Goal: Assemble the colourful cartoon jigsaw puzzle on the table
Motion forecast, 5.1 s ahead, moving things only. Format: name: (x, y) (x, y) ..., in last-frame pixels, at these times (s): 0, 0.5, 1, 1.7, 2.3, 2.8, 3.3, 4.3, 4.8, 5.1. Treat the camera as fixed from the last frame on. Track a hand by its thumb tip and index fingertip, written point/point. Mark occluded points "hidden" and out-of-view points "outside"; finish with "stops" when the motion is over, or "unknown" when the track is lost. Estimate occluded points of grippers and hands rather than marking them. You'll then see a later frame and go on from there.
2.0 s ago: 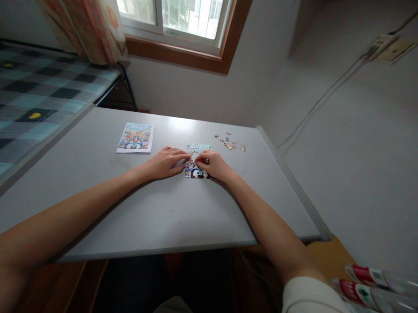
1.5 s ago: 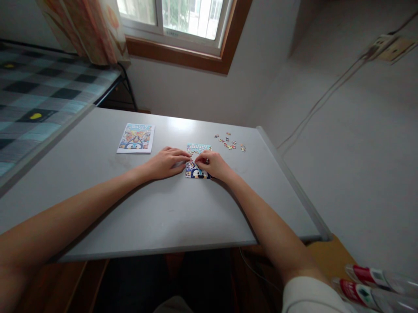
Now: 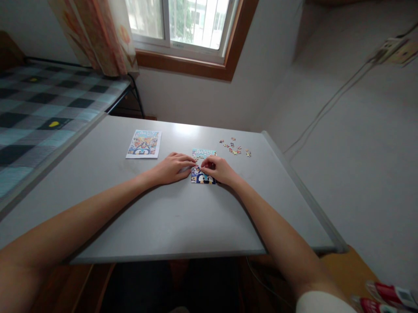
dark jigsaw piece: (201, 168) (205, 157) (203, 159) (248, 144) (243, 156) hidden hidden hidden hidden hidden
orange and white jigsaw piece: (221, 142) (221, 142) (221, 142) (221, 142) (221, 142) (218, 144) (221, 148) (227, 155) stops
right hand: (201, 170)/(202, 170) (206, 158)/(205, 158) (205, 159)/(204, 159) (249, 145)/(247, 145) (245, 156)/(242, 155) (217, 151)/(217, 146) (223, 151)/(219, 149) (229, 158)/(228, 157) stops

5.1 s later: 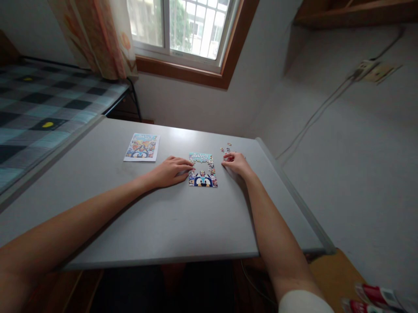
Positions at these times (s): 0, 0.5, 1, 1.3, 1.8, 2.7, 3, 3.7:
orange and white jigsaw piece: (223, 163) (218, 160) (195, 167) (195, 168) (195, 167) (197, 169) stops
right hand: (223, 163)/(222, 160) (217, 162)/(217, 160) (199, 168)/(195, 169) (197, 168)/(194, 169) (197, 167)/(195, 167) (198, 172)/(198, 172) (197, 172)/(198, 173) (200, 172)/(200, 170)

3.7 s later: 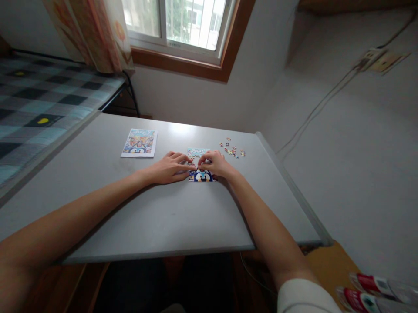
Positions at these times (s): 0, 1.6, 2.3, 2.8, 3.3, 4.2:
right hand: (198, 167)/(199, 165) (246, 148)/(243, 147) (248, 152)/(245, 150) unknown

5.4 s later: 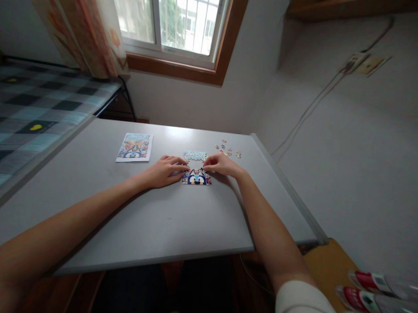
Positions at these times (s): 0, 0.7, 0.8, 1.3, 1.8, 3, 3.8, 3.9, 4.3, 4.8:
right hand: (203, 169)/(204, 170) (201, 170)/(202, 172) (201, 170)/(202, 172) (199, 172)/(202, 170) (202, 170)/(205, 169) (199, 169)/(204, 168) (210, 157)/(211, 159) stops

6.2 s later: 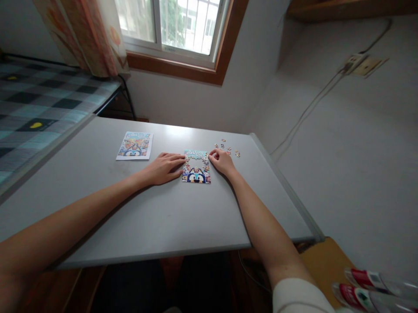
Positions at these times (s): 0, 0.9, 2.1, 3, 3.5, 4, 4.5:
pale orange jigsaw piece: (229, 153) (229, 153) (229, 153) (229, 153) (229, 154) (231, 156) (204, 154)
right hand: (209, 157)/(209, 158) (242, 152)/(238, 148) (233, 153)/(230, 151) (236, 154)/(232, 150) (229, 154)/(229, 153) (229, 157)/(233, 156) (204, 154)/(204, 153)

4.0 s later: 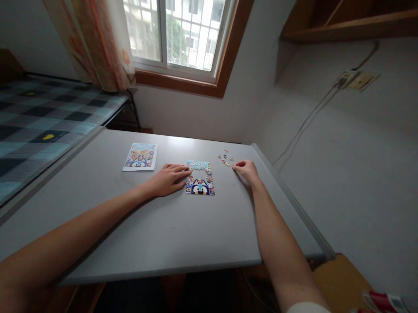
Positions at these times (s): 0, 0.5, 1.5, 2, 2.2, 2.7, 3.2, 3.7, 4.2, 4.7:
pale orange jigsaw piece: (233, 166) (207, 165) (194, 174) stops
right hand: (232, 167)/(235, 166) (207, 165)/(208, 163) (196, 176)/(192, 175) (195, 176)/(191, 176) (195, 176)/(191, 176) (197, 174)/(193, 174) (196, 176)/(192, 177) (200, 173)/(193, 173) (193, 179)/(194, 177) (193, 179)/(196, 177)

